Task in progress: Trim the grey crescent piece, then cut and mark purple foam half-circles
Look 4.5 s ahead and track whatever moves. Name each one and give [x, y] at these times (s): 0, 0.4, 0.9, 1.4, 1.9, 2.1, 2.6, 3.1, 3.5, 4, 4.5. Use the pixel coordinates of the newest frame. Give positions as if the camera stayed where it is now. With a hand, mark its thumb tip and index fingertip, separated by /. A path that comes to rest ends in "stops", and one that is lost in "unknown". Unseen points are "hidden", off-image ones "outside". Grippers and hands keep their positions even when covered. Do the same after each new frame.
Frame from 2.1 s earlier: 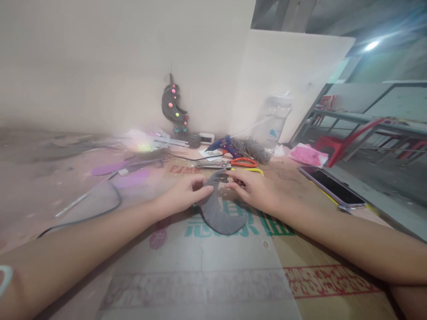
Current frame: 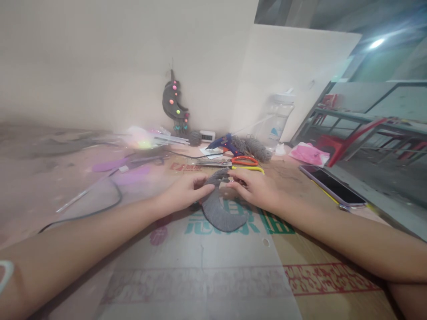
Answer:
left hand: [216, 188]/[212, 194] [216, 189]/[219, 192] [216, 190]/[222, 191] [217, 188]/[220, 191] [216, 188]/[221, 187] [216, 188]/[223, 184] [216, 189]/[223, 186] [217, 186]/[218, 185] [218, 186]/[212, 189] [216, 187]/[220, 186] [215, 188]/[220, 187]

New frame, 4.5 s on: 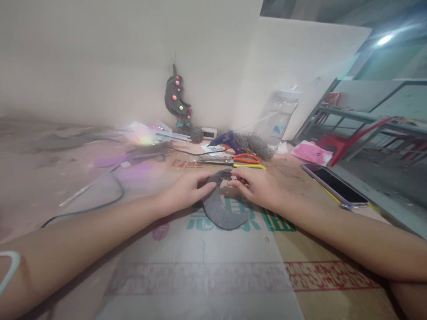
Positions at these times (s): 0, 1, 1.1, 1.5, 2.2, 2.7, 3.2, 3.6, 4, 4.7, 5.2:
grey crescent piece: [216, 211] [218, 213] [218, 214] [219, 216] [216, 206] [217, 208] [217, 205] [219, 202] [220, 207] stops
small black thread snips: [234, 178] [230, 179] [230, 179] [231, 179] [233, 178] [231, 179] [237, 169] [239, 170] [233, 180] [229, 179] [230, 179]
left hand: [217, 185]/[222, 184] [218, 189]/[224, 186] [218, 189]/[223, 187] [219, 189]/[224, 188] [218, 183]/[221, 186] [217, 184]/[219, 179] [216, 179]/[212, 187] [216, 181]/[214, 169] [219, 185]/[221, 175] stops
right hand: [229, 181]/[229, 178] [228, 182]/[229, 181] [228, 181]/[229, 181] [227, 181]/[230, 181] [230, 180]/[226, 174] [227, 183]/[225, 175] [233, 174]/[232, 170] [232, 173]/[229, 170] [232, 183]/[223, 175] [228, 181]/[223, 176] [228, 181]/[227, 179]

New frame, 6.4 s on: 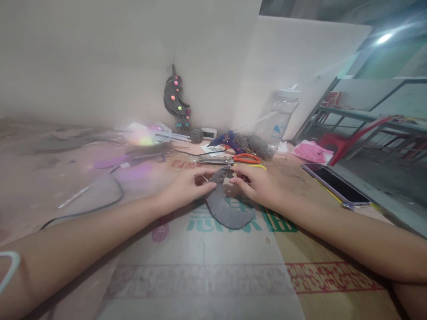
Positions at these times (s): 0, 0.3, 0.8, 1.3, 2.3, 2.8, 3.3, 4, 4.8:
left hand: [217, 186]/[223, 175] [216, 184]/[222, 177] [217, 184]/[222, 178] [218, 183]/[222, 178] [217, 184]/[220, 180] [218, 184]/[220, 180] [218, 182]/[215, 184] [217, 186]/[219, 186] [217, 185]/[219, 185]

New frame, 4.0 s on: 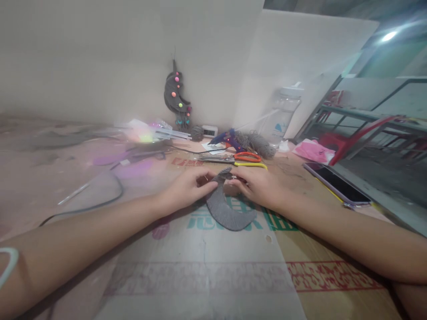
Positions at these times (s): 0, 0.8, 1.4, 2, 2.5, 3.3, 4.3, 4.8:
grey crescent piece: [220, 212] [220, 211] [214, 176] [212, 171] [212, 172] [186, 133] [216, 172] [212, 164]
small black thread snips: [232, 178] [235, 175] [245, 159] [245, 163] [246, 161] [242, 179] [248, 163] [233, 179]
left hand: [217, 184]/[219, 184] [218, 183]/[219, 183] [204, 159]/[203, 163] [212, 173]/[210, 166] [210, 169]/[208, 153] [198, 152]/[206, 161] [220, 181]/[213, 199] [218, 174]/[210, 183]
right hand: [229, 180]/[230, 179] [231, 177]/[230, 175] [240, 160]/[238, 163] [237, 166]/[238, 169] [237, 164]/[237, 165] [237, 188]/[242, 209] [237, 164]/[235, 173] [233, 183]/[223, 175]

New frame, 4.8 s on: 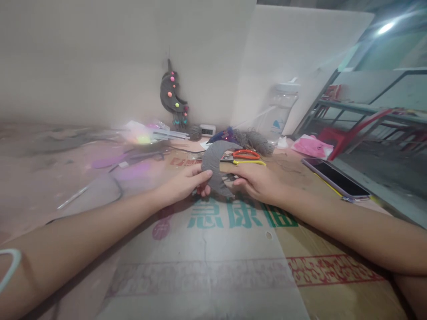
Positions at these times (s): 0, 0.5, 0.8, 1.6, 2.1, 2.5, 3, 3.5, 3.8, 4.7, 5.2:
left hand: [217, 172]/[209, 182] [212, 170]/[207, 178] [215, 174]/[209, 181] [219, 173]/[211, 182] [217, 173]/[211, 182] [218, 173]/[211, 181] [218, 173]/[210, 183] [217, 173]/[211, 182] [216, 173]/[212, 181] [217, 170]/[211, 180] [211, 165]/[208, 176]

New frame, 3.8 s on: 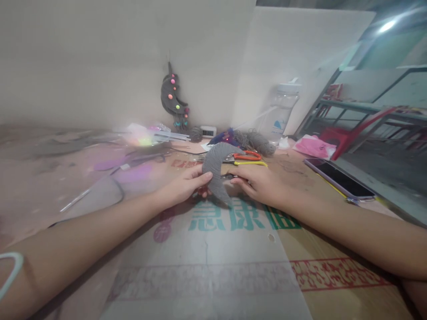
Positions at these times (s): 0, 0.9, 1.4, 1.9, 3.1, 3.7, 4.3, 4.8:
grey crescent piece: [211, 166] [211, 164] [207, 160] stops
small black thread snips: [230, 177] [232, 174] [229, 178] [229, 178] [225, 183] [225, 184] [227, 181] [230, 175]
left hand: [217, 175]/[213, 183] [218, 171]/[212, 181] [212, 167]/[209, 177] [220, 179]/[218, 177] [216, 175]/[213, 174] stops
right hand: [232, 179]/[227, 176] [233, 179]/[226, 172] [232, 181]/[223, 173] [231, 181]/[225, 176] [229, 185]/[221, 178] [227, 187]/[222, 181] [230, 182]/[224, 179] [233, 176]/[224, 171]

